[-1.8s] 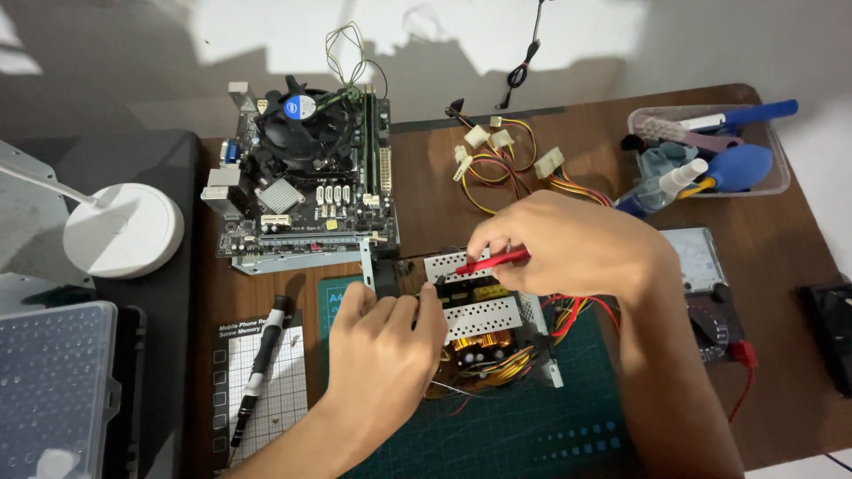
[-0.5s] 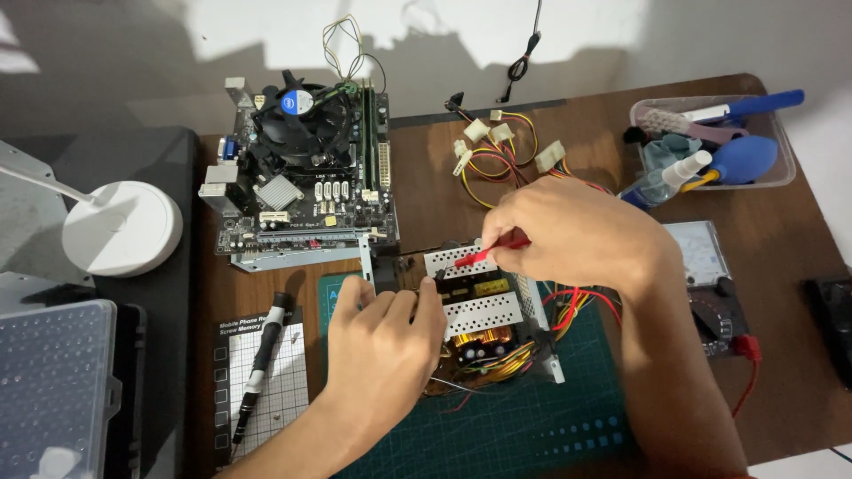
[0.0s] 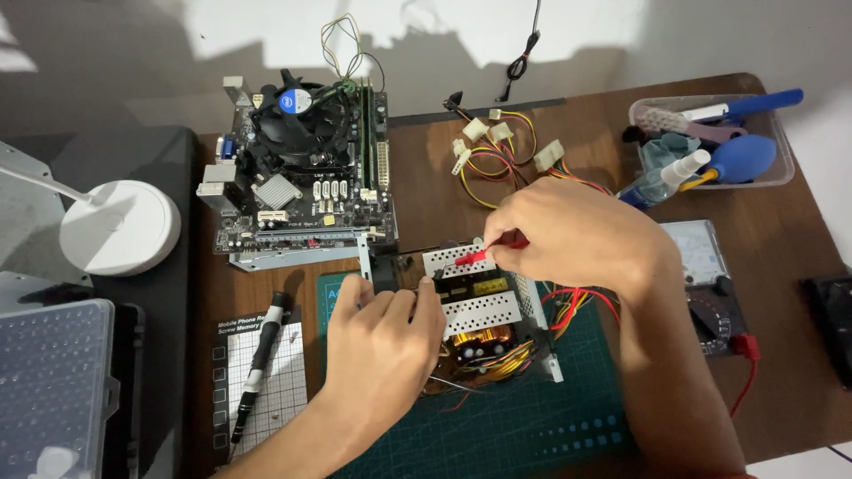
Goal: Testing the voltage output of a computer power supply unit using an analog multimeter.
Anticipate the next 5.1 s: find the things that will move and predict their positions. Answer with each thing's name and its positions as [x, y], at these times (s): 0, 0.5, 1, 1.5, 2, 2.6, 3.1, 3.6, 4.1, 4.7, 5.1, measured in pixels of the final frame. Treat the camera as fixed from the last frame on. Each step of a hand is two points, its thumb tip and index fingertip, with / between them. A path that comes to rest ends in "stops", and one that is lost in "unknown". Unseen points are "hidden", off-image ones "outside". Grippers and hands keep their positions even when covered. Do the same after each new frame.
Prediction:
right hand: [501, 249]/[540, 261] [499, 253]/[504, 265] [499, 264]/[493, 258] [494, 253]/[505, 264] [500, 247]/[498, 258] [501, 253]/[497, 260] [487, 255]/[487, 262] [486, 254]/[492, 259] [485, 255]/[489, 260] [501, 250]/[531, 261] [499, 252]/[521, 269]

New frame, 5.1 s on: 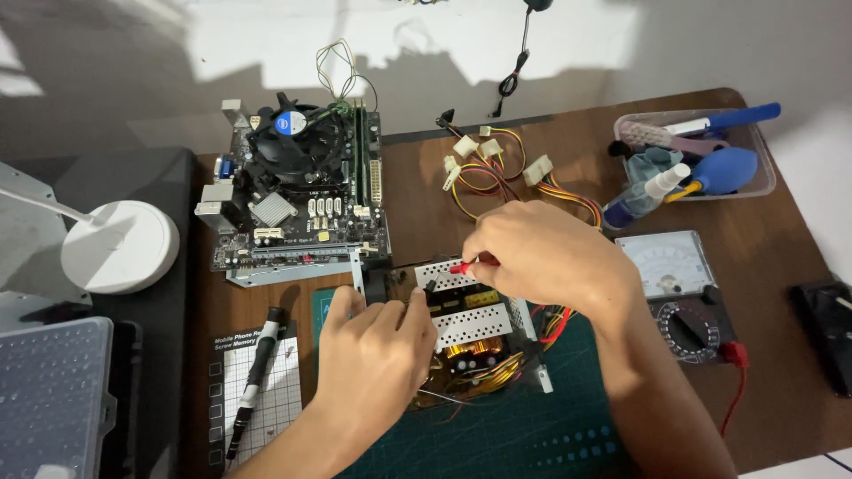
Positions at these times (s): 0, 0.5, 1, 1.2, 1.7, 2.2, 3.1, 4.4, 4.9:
red multimeter probe: [482, 261] [474, 260] [485, 251] [482, 255] [476, 274] [482, 269] [457, 296] stops
black multimeter probe: [429, 287] [425, 293] [386, 338] [386, 363] [395, 359] [395, 350] [399, 353] stops
left hand: [427, 314]/[423, 298] [420, 314]/[423, 299] [380, 343]/[413, 324] [371, 369]/[408, 356] [382, 385]/[408, 387] [380, 377]/[420, 380] [366, 380]/[413, 374] [371, 380]/[414, 377] [361, 384]/[419, 361]
right hand: [488, 266]/[509, 282] [470, 268]/[500, 285] [478, 249]/[464, 261] [478, 255]/[464, 276] [508, 245]/[451, 287] [475, 282]/[445, 283] [461, 296]/[460, 310] [451, 305]/[465, 309] [453, 300]/[480, 304]

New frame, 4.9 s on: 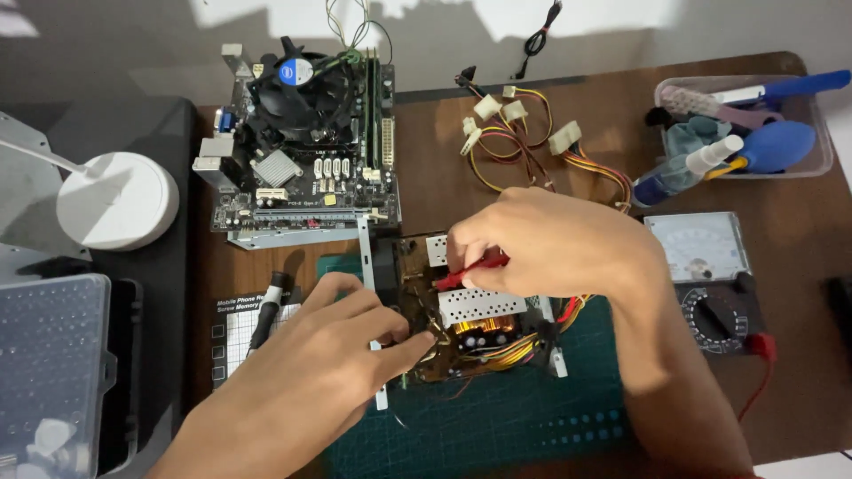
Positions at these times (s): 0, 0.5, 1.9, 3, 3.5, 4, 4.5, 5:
red multimeter probe: [469, 271] [480, 285] [483, 289] [480, 292] [481, 280] [474, 296] [469, 304] [483, 266]
black multimeter probe: [406, 333] [408, 344] [409, 349] [414, 349] [404, 340] [412, 365] [414, 366] [421, 342]
left hand: [369, 359]/[430, 339] [379, 381]/[435, 350] [388, 382]/[440, 357] [382, 382]/[445, 355] [372, 370]/[426, 354] [399, 379]/[423, 378] [402, 379]/[423, 378] [397, 384]/[443, 361]
right hand: [470, 276]/[500, 281] [485, 297]/[479, 298] [484, 300]/[482, 306] [483, 305]/[513, 306] [489, 287]/[481, 294] [471, 311]/[479, 316] [471, 319]/[464, 327] [476, 271]/[505, 286]

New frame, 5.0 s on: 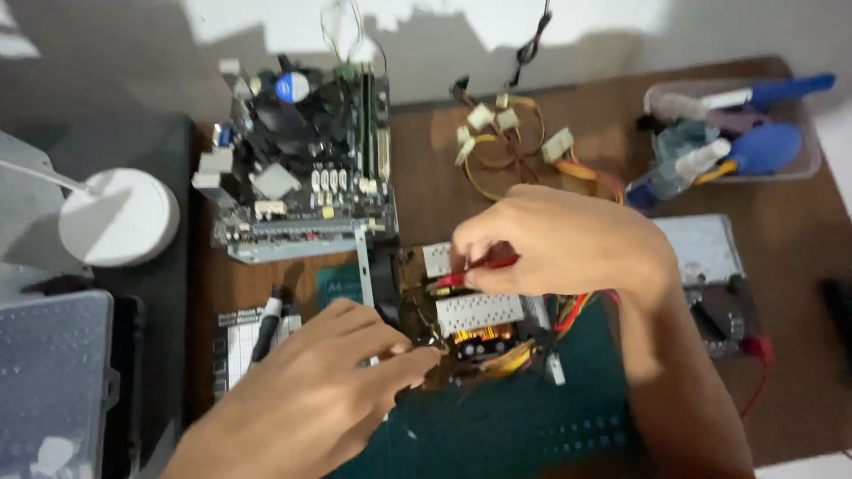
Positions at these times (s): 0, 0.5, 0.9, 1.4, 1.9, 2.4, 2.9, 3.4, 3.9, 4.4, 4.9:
red multimeter probe: [475, 269] [495, 237] [501, 251] [497, 262] [491, 262] [490, 262] [463, 265] [461, 269] [477, 270] stops
black multimeter probe: [415, 346] [428, 288] [427, 291] [430, 312] [430, 299] [426, 290] [422, 282] hidden hidden hidden [426, 280]
left hand: [393, 388]/[438, 364] [378, 369]/[442, 298] [462, 352]/[437, 305] [450, 401]/[442, 319] [437, 342]/[429, 342] [397, 314]/[411, 311] [409, 288]/[405, 348] [402, 295]/[405, 352] [403, 297]/[404, 350] [416, 309]/[406, 349] [410, 316]/[428, 292]
right hand: [469, 274]/[497, 288] [497, 245]/[480, 236] [506, 260]/[500, 262] [500, 266]/[518, 280] [496, 270]/[521, 273] [500, 268]/[545, 269] [487, 263]/[533, 279] [490, 267]/[533, 271] [498, 267]/[550, 280] [500, 271]/[548, 287] [494, 271]/[544, 285]

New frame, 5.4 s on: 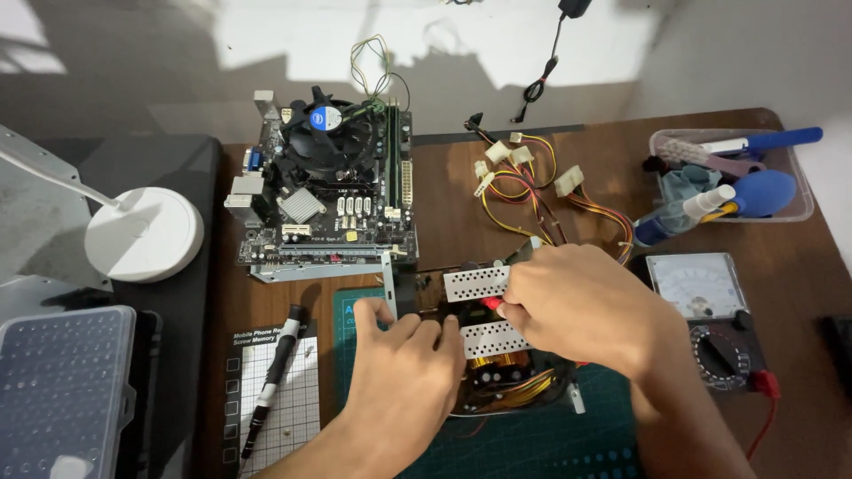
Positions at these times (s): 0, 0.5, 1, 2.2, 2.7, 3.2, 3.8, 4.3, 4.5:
red multimeter probe: [497, 305] [485, 303] [483, 304] [497, 295] [517, 284] [526, 294] [512, 289] [509, 292] [504, 289]
black multimeter probe: [446, 311] [444, 310] [444, 311] [453, 307] [458, 293] [467, 303] [466, 299] stops
left hand: [444, 339]/[450, 325] [440, 335]/[442, 340] [450, 326]/[431, 366] [451, 334]/[441, 332] [450, 335]/[456, 298] [456, 344]/[463, 314] [453, 333]/[459, 308] stops
right hand: [507, 304]/[557, 322] [522, 307]/[543, 334] [526, 310]/[540, 330] [507, 299]/[535, 313] [521, 287]/[533, 297] [546, 293]/[566, 310] [530, 297]/[528, 306] [530, 296]/[544, 313] [529, 295]/[534, 311]

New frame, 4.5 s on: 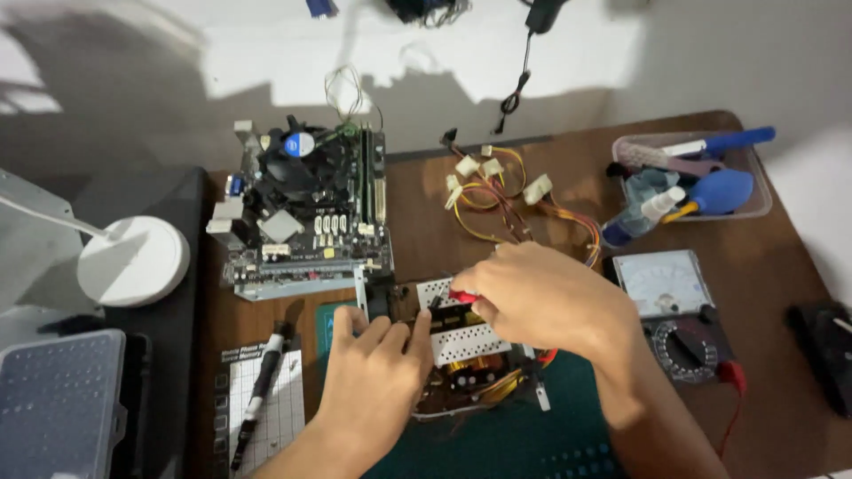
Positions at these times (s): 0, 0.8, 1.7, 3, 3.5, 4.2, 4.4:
left hand: [416, 338]/[429, 313] [409, 338]/[427, 315] [420, 342]/[429, 317] [425, 340]/[427, 317] [426, 342]/[428, 317] [429, 341]/[429, 318] [432, 350]/[434, 321]
right hand: [491, 301]/[497, 315] [494, 302]/[501, 319] [494, 297]/[469, 300] [487, 296]/[477, 294] stops

